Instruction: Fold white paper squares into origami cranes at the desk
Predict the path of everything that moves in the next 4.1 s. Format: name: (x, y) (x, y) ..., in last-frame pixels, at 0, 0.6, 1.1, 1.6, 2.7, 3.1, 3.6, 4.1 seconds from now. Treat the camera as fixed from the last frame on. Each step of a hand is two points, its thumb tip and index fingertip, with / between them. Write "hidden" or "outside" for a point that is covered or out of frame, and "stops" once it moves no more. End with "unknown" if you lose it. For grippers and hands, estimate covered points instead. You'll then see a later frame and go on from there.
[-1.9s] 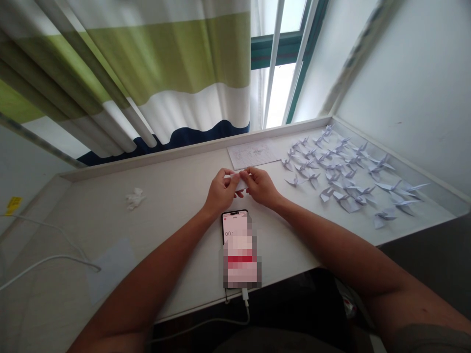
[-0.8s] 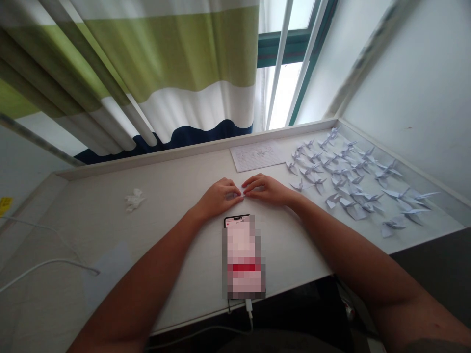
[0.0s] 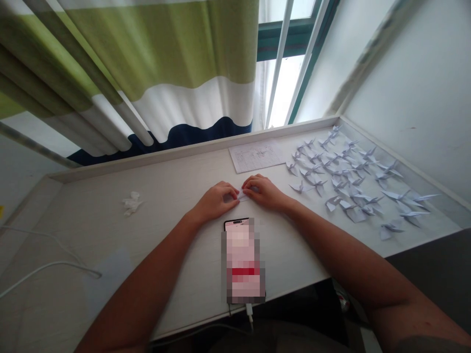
left hand: (239, 202)/(237, 203) (240, 200)/(238, 201) (241, 198)/(242, 203) (240, 199)/(242, 199) (240, 201)/(242, 205) (237, 197)/(235, 190) (239, 197)/(241, 197) (239, 199)/(241, 204)
right hand: (243, 191)/(243, 195) (245, 190)/(244, 194) (246, 193)/(245, 196) (243, 190)/(244, 194) (244, 191)/(243, 188) (244, 196)/(235, 187) (245, 191)/(241, 195) (244, 193)/(242, 195)

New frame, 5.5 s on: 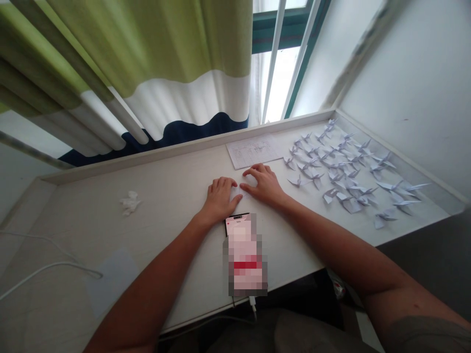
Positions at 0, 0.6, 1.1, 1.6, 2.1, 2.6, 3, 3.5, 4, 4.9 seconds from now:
left hand: (239, 195)/(236, 188) (242, 196)/(233, 192) (240, 193)/(236, 187) (235, 186)/(238, 187) (234, 195)/(239, 193) (235, 197)/(239, 198) (236, 196)/(240, 193) (236, 196)/(237, 200) (239, 196)/(241, 197) (237, 194)/(238, 194)
right hand: (241, 184)/(242, 176) (244, 189)/(236, 183) (246, 190)/(243, 187) (247, 182)/(239, 169) (245, 193)/(242, 196) (244, 187)/(242, 191) (243, 183)/(244, 187) (240, 182)/(244, 185) (243, 181)/(245, 183) (238, 181)/(236, 185)

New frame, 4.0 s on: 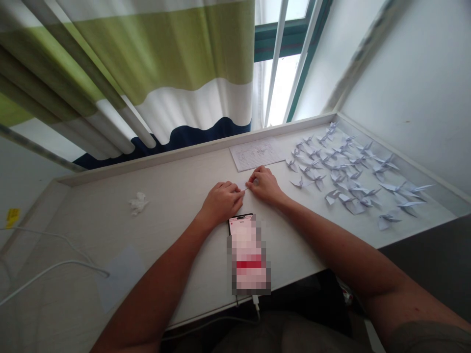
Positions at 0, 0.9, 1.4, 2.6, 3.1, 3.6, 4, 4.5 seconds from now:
left hand: (242, 197)/(244, 198) (240, 196)/(241, 196) (240, 195)/(241, 197) (239, 190)/(240, 190) stops

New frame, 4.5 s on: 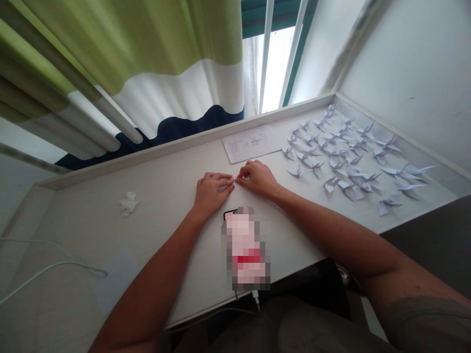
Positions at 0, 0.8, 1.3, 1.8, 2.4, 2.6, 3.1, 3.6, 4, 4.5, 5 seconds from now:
left hand: (233, 186)/(235, 183) (232, 186)/(230, 175) (236, 177)/(230, 174) (233, 175)/(231, 174) (230, 173)/(226, 174) (230, 171)/(225, 173) (232, 171)/(227, 170) (234, 175)/(231, 176) stops
right hand: (236, 180)/(238, 181) (237, 180)/(233, 173) (230, 176)/(235, 177) (233, 176)/(231, 172) (230, 173)/(230, 174) (228, 176)/(230, 168) (229, 173)/(231, 172) (229, 175)/(231, 177) (230, 176)/(228, 172) (231, 176)/(223, 173) (231, 176)/(227, 178)

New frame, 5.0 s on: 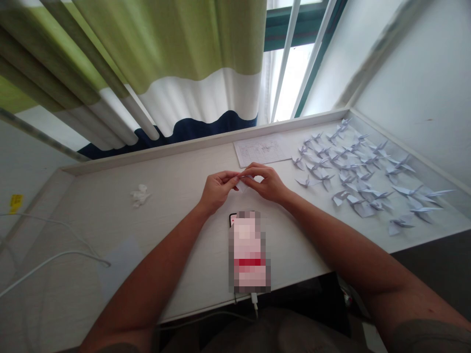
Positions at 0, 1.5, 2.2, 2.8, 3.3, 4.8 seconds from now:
right hand: (241, 178)/(237, 179) (242, 174)/(243, 178) (240, 179)/(242, 180) (240, 180)/(247, 181) (242, 178)/(241, 179) (242, 176)/(242, 179)

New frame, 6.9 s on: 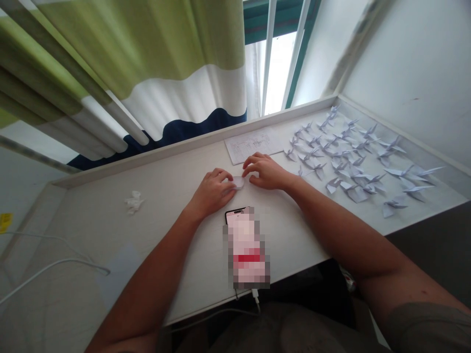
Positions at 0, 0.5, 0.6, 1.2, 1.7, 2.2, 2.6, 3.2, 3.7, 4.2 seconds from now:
white folded origami paper: (238, 182) (237, 182) (237, 184) (236, 183) (233, 175) (232, 177) (233, 176) (235, 180) (236, 177) (234, 171)
left hand: (235, 190)/(238, 192) (235, 190)/(239, 189) (235, 190)/(240, 189) (234, 191)/(239, 190) (232, 180)/(235, 177) (239, 185)/(238, 179) (239, 184)/(234, 185) (240, 189)/(236, 187) (237, 179)/(235, 178) (238, 178)/(230, 169)
right hand: (249, 177)/(242, 181) (249, 177)/(238, 178) (247, 183)/(237, 186) (243, 182)/(243, 183) (239, 178)/(236, 174) (237, 180)/(237, 177) (237, 179)/(239, 177) (239, 186)/(240, 184) (235, 175)/(241, 182) (233, 173)/(236, 162)

